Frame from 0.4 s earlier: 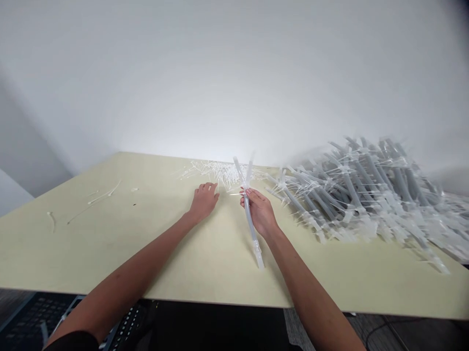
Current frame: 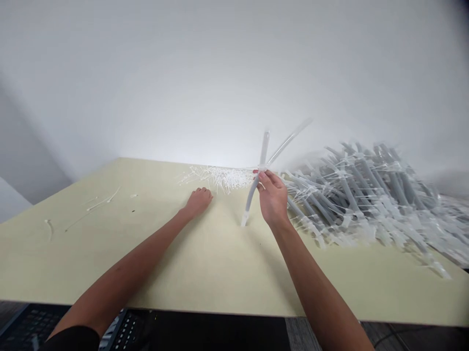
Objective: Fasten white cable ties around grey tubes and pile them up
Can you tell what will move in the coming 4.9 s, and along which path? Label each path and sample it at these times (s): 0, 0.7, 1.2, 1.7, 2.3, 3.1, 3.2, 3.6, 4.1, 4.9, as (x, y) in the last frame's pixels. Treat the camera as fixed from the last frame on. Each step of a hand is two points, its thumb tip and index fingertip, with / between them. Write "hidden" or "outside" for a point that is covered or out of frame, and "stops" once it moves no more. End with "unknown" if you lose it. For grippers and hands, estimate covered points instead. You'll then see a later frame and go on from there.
grey Y-shaped tube: (259, 175) (255, 179) (250, 183) (246, 183) stops
white cable tie: hidden hidden (228, 204) (234, 207) (238, 209) (239, 207) (238, 207) (236, 210) stops
left hand: (211, 196)/(210, 196) (214, 189)/(213, 189) (221, 205)/(221, 208) (230, 208)/(230, 214) (247, 227)/(240, 214) (237, 209)/(237, 213) (235, 208)/(236, 213) (234, 209)/(234, 212) (231, 210)/(235, 209) (235, 212)/(233, 215)
right hand: (262, 176)/(259, 173) (250, 192)/(248, 186) (238, 207)/(236, 206) (238, 207)/(238, 209) (240, 207)/(242, 210) (240, 206)/(240, 209) (239, 206)/(238, 207) (237, 209)/(237, 205) (237, 210)/(237, 205) (237, 212)/(239, 209)

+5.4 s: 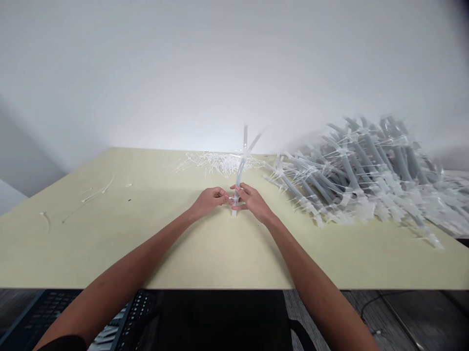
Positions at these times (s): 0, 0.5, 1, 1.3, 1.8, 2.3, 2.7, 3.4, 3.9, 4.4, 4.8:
grey Y-shaped tube: (242, 166) (240, 167) (239, 167) (241, 166) (243, 163) (246, 164) (251, 167) (255, 172) (258, 174) (258, 175) (254, 175)
white cable tie: (231, 198) (230, 198) (230, 197) (229, 199) (229, 196) (231, 197) (229, 196) (232, 193) (231, 194) (232, 193) (226, 186)
right hand: (237, 188)/(232, 189) (236, 189)/(231, 191) (231, 197)/(232, 192) (232, 200)/(233, 193) (236, 195)/(234, 192) (236, 193)/(235, 192) (233, 193)/(237, 192) (236, 191)/(234, 191) stops

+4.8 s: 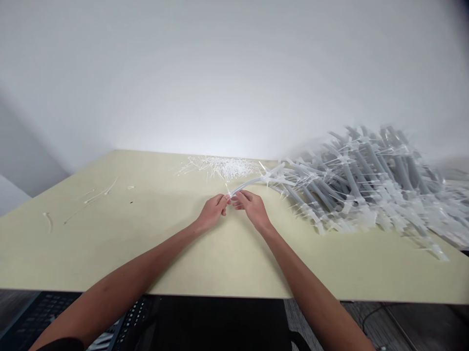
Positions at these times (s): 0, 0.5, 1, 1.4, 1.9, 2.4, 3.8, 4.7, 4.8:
grey Y-shaped tube: (256, 180) (251, 179) (252, 179) (253, 179) (261, 177) (261, 182) (253, 173) stops
right hand: (239, 193)/(235, 193) (234, 201)/(229, 193) (235, 201)/(230, 194) (236, 197)/(237, 189) (239, 192)/(237, 193) (237, 194)/(233, 193) (233, 201)/(237, 195) stops

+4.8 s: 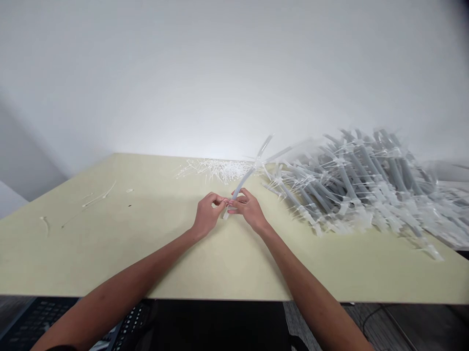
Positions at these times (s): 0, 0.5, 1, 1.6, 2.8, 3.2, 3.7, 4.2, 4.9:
grey Y-shaped tube: (249, 173) (252, 172) (255, 185) (256, 185) (265, 192) (265, 192) (274, 185) (242, 205) (235, 210)
white cable tie: (229, 199) (232, 200) (230, 199) (231, 197) hidden hidden (240, 210) (279, 288) (237, 298)
left hand: (225, 200)/(224, 206) (230, 200)/(229, 201) (232, 204)/(229, 208) (228, 201)/(228, 203) (278, 224)/(281, 202) (272, 226)/(274, 204) (238, 274)/(247, 202) (236, 187)/(249, 192) (236, 193)/(240, 198)
right hand: (231, 202)/(233, 196) (236, 200)/(234, 190) (238, 195)/(234, 194) (238, 195)/(237, 193) (265, 187)/(255, 190) (265, 189)/(260, 192) (258, 203)/(256, 208) (259, 250)/(252, 253) (235, 257)/(231, 257)

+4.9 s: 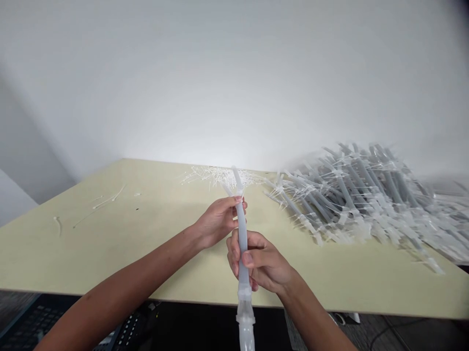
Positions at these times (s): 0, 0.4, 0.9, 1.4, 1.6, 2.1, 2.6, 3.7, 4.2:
grey Y-shaped tube: (241, 214) (240, 212) (262, 176) (262, 178) (263, 183) stops
white cable tie: (244, 293) (244, 288) (244, 205) (245, 206) hidden hidden hidden hidden hidden
white cable tie: hidden hidden hidden hidden (214, 193) (242, 208) (242, 210) (239, 210) (239, 214)
left hand: (242, 199)/(246, 204) (240, 197)/(247, 204) (209, 184)/(212, 180) (207, 186)/(208, 186) (210, 196)/(211, 195) (234, 210)/(237, 214) (237, 211)/(238, 216) (240, 217)/(234, 219) (234, 216)/(235, 221)
right hand: (242, 257)/(238, 257) (240, 254)/(237, 255) (248, 197)/(250, 199) (247, 202)/(248, 201) (247, 207)/(247, 205) (248, 209)/(247, 207) (247, 211)/(246, 210) (242, 216)/(240, 209) (242, 216)/(243, 211)

